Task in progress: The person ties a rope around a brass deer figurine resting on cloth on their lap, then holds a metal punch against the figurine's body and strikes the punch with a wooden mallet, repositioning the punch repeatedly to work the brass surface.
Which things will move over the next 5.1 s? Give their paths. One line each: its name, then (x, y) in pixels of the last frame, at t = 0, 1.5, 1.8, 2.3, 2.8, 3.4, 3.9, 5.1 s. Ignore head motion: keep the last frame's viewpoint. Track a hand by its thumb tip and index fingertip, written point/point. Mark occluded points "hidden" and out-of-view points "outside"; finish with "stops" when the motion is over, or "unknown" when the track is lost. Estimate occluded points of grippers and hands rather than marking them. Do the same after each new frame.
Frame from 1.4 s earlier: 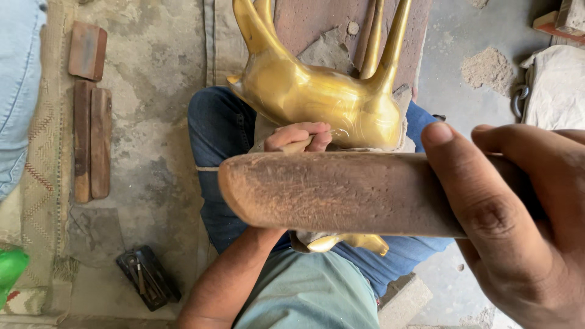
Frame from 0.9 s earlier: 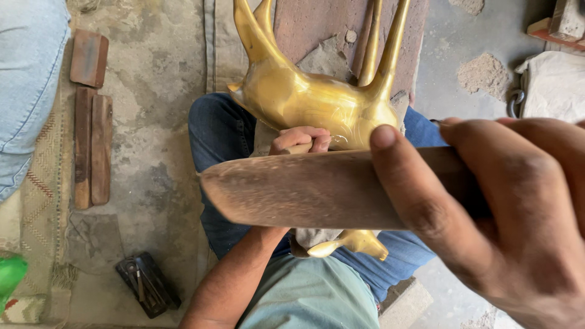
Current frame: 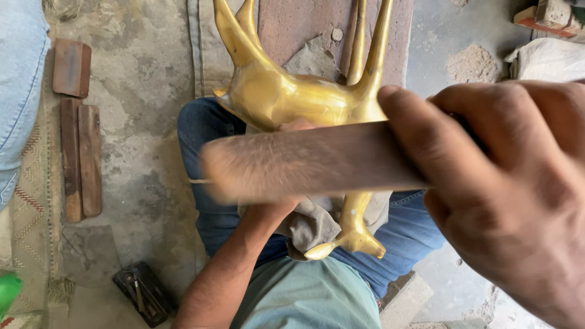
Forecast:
wooden mallet stick: (356, 160) (450, 131) (459, 183) (495, 211) (501, 199) (469, 166) (406, 175) (372, 159)
metal punch: hidden (347, 130) (379, 148) (381, 129) (384, 144) (371, 136) hidden hidden
left hand: (313, 146)/(310, 136) (355, 141)/(361, 115) (359, 138)/(389, 132) (366, 140)/(387, 122) (366, 149)/(390, 123) (355, 141)/(372, 123) (322, 148)/(316, 131) (319, 152)/(310, 139)
right hand: (430, 153)/(398, 91) (494, 161)/(510, 111) (472, 200)/(501, 177) (446, 213)/(488, 211) (464, 211)/(504, 206) (498, 196)/(502, 156) (487, 182)/(476, 108) (424, 156)/(413, 100)

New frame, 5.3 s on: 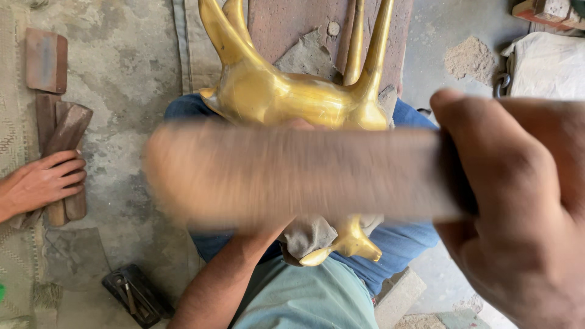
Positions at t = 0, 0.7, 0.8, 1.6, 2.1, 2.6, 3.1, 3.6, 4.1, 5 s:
wooden mallet stick: (356, 175) (480, 177) (486, 163) (510, 142) (328, 185) (367, 108) (433, 114) (464, 140) (494, 143) (437, 123)
metal punch: hidden (267, 148) (228, 150) (278, 145) (278, 149) (298, 136) (320, 122) (345, 106) (362, 121) hidden
left hand: (308, 154)/(306, 148) (288, 151)/(276, 145) (262, 152)/(247, 146) (305, 141)/(286, 134) (314, 156)/(304, 135) (310, 142)/(302, 126) (332, 130)/(321, 107) (346, 115)/(352, 91) (345, 129)/(368, 102) (325, 136)/(319, 118)
right hand: (442, 169)/(435, 109) (468, 186)/(504, 154) (444, 192)/(475, 176) (477, 193)/(524, 155) (394, 126)/(347, 73) (485, 115)/(450, 28) (520, 128)/(512, 50) (505, 159)/(520, 113) (504, 168)/(540, 134) (508, 151)/(501, 87)

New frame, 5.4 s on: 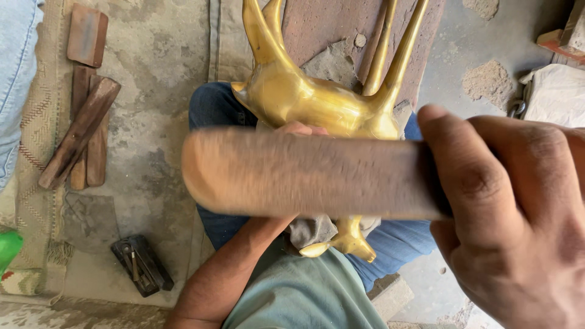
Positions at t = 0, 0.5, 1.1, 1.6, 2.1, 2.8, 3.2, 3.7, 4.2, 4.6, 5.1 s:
wooden mallet stick: (352, 177) (501, 129) (532, 166) (488, 153) (377, 120) (378, 92) (448, 45) (503, 71) (533, 167) (508, 184) (447, 133)
metal punch: hidden (361, 130) (377, 145) (292, 120) hidden hidden (335, 105) (367, 107) (369, 94) (392, 124) (376, 120)
left hand: (319, 155)/(315, 144) (354, 140)/(365, 119) (348, 139)/(382, 130) (322, 125)/(306, 115) (313, 141)/(304, 139) (320, 134)/(313, 121) (353, 124)/(341, 104) (357, 125)/(369, 96) (366, 124)/(375, 88) (363, 129)/(403, 107) (361, 117)/(386, 101)
right hand: (459, 170)/(427, 106) (497, 185)/(516, 137) (477, 179)/(500, 155) (487, 176)/(527, 148) (458, 112)/(450, 59) (455, 105)/(418, 28) (522, 94)/(497, 36) (502, 134)/(522, 85) (472, 196)/(510, 184) (466, 203)/(513, 188) (474, 154)/(498, 128)

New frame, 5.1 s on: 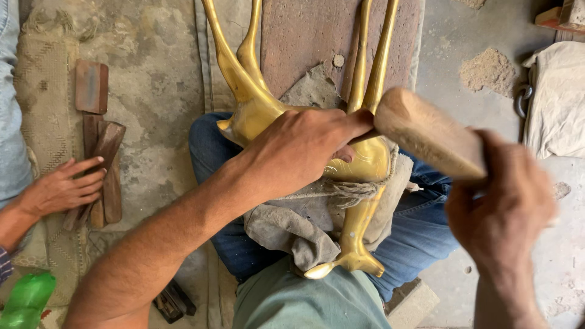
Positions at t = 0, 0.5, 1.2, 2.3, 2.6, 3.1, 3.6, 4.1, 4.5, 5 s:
wooden mallet stick: (439, 140) (387, 124) (333, 207) (445, 107) (473, 102) (366, 140) (311, 142) (401, 63) (469, 111) (543, 110)
metal punch: (364, 136) (303, 154) (272, 170) (332, 134) (285, 131) (296, 127) (306, 123) (316, 120) (321, 94) (366, 115)
left hand: (348, 135)/(371, 117) (318, 155)/(311, 141) (311, 162)/(293, 150) (345, 152)/(335, 123) (316, 141)/(302, 130) (310, 164)/(293, 155) (313, 156)/(300, 144) (338, 135)/(319, 120) (342, 121)/(329, 94) (356, 137)/(372, 104)
right hand: (469, 158)/(489, 132) (474, 141)/(444, 75) (415, 181)/(368, 136) (487, 127)/(496, 77) (511, 138)/(509, 84) (451, 135)/(441, 65) (392, 112)/(357, 68) (483, 88)/(459, 41) (492, 139)/(511, 84) (482, 161)/(519, 127)

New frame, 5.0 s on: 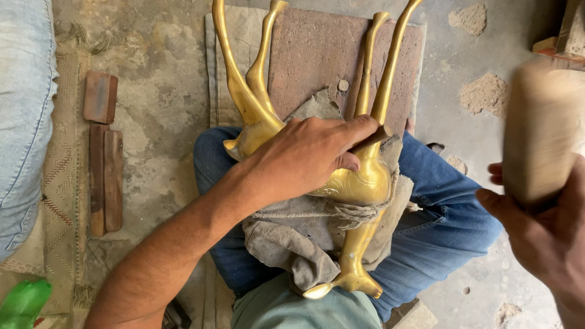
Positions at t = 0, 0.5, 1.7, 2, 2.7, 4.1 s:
wooden mallet stick: (539, 142) (493, 102) (389, 152) (448, 137) (472, 244) (488, 222)
metal punch: (369, 140) (350, 137) (343, 146) (341, 149) (346, 160) (364, 185)
left hand: (359, 160)/(375, 129) (350, 158)/(355, 132) (327, 173)/(320, 159) (350, 164)/(343, 137) (352, 178)/(349, 146) (351, 190)/(374, 173)
right hand: (480, 188)/(517, 156) (482, 157)/(497, 113) (479, 169)/(450, 110) (491, 165)/(495, 119) (432, 258)/(451, 246) (455, 245)/(490, 233)

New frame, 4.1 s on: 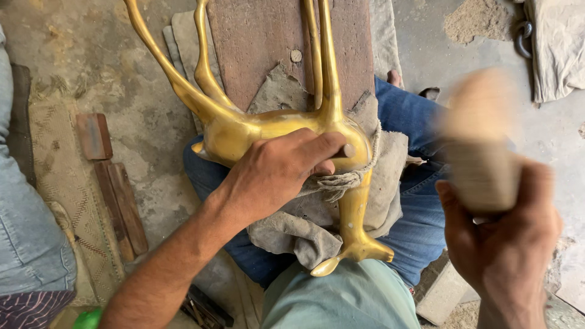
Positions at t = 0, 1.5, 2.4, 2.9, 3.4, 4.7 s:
wooden mallet stick: (482, 155) (467, 216) (476, 167) (481, 198) (468, 160) (425, 156)
metal punch: (339, 152) (371, 176) (320, 126) (367, 165) (346, 149) (277, 138)
left hand: (329, 160)/(345, 136) (349, 162)/(368, 159) (338, 147)/(333, 122) (342, 165)/(370, 150) (332, 156)/(346, 139) (304, 153)/(291, 141)
right hand: (453, 189)/(485, 166) (403, 218)/(436, 212) (432, 198)/(471, 181) (427, 209)/(460, 200) (440, 183)/(467, 156) (478, 176)/(485, 124)

